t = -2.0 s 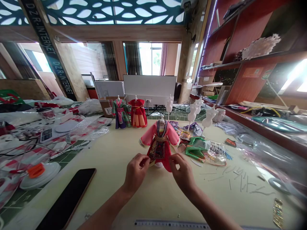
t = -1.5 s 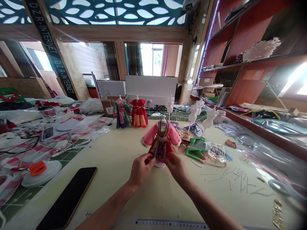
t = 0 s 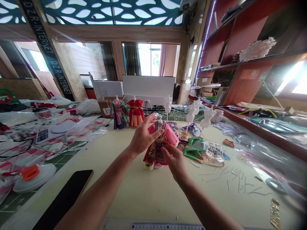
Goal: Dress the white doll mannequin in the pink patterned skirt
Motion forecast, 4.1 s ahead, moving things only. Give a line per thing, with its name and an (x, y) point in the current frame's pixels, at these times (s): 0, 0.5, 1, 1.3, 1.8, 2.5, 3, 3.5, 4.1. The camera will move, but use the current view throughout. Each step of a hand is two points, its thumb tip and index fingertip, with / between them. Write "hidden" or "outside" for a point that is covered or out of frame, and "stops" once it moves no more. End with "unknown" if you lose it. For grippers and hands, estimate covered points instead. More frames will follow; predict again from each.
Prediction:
left hand: (163, 130)/(156, 114) (162, 127)/(160, 114) (162, 128)/(160, 115) (162, 127)/(160, 115) (157, 138)/(151, 120) (158, 140)/(153, 122) (159, 139)/(153, 122) (159, 139)/(153, 122) (145, 149)/(140, 138)
right hand: (162, 147)/(160, 150) (165, 144)/(163, 147) (165, 144)/(164, 148) (165, 145)/(163, 147) (167, 142)/(167, 141) (166, 138)/(165, 139) (165, 139)/(165, 137) (166, 139)/(165, 137) (172, 151)/(171, 147)

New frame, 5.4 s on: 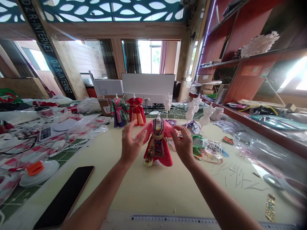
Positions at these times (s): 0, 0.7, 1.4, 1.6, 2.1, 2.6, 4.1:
left hand: (144, 130)/(139, 123) (149, 126)/(149, 125) (150, 156)/(148, 150) (144, 154)/(142, 149) (147, 151)/(149, 146) (150, 161)/(145, 153) (142, 159)/(136, 150)
right hand: (173, 131)/(173, 128) (173, 132)/(172, 133) (169, 154)/(168, 150) (172, 154)/(170, 150) (171, 155)/(168, 149) (167, 163)/(170, 154) (183, 154)/(181, 150)

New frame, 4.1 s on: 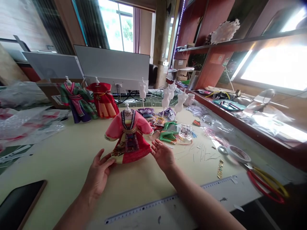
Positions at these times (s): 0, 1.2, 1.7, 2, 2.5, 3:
left hand: (113, 158)/(105, 149) (112, 157)/(103, 149) (106, 155)/(97, 149) (105, 156)/(99, 149) (99, 163)/(97, 153) (99, 166)/(97, 157)
right hand: (158, 144)/(157, 140) (153, 147)/(153, 145) (160, 132)/(159, 131) (151, 119)/(150, 118) (127, 107)/(127, 107) (121, 107)/(122, 107)

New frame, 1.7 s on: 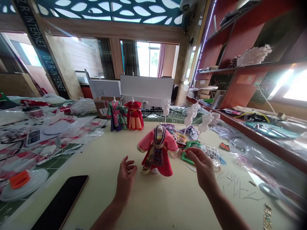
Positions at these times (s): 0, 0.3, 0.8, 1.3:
left hand: (136, 164)/(129, 156) (136, 164)/(130, 157) (131, 170)/(129, 161) (130, 173)/(128, 164)
right hand: (188, 151)/(186, 150) (182, 138)/(181, 137) (164, 125)/(162, 125) (158, 125)/(158, 125)

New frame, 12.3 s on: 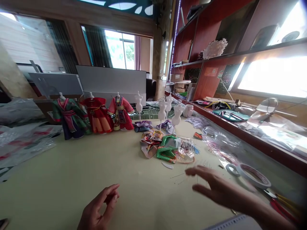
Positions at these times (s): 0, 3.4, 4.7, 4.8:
clear plastic bag: (185, 148) (189, 143) (195, 138) (194, 138)
left hand: (116, 198)/(118, 187) (126, 195)/(132, 188) (164, 131)/(163, 128) (163, 131)/(161, 129)
right hand: (198, 189)/(188, 177) (167, 154)/(165, 144) (206, 143)/(203, 139) (202, 142)/(199, 140)

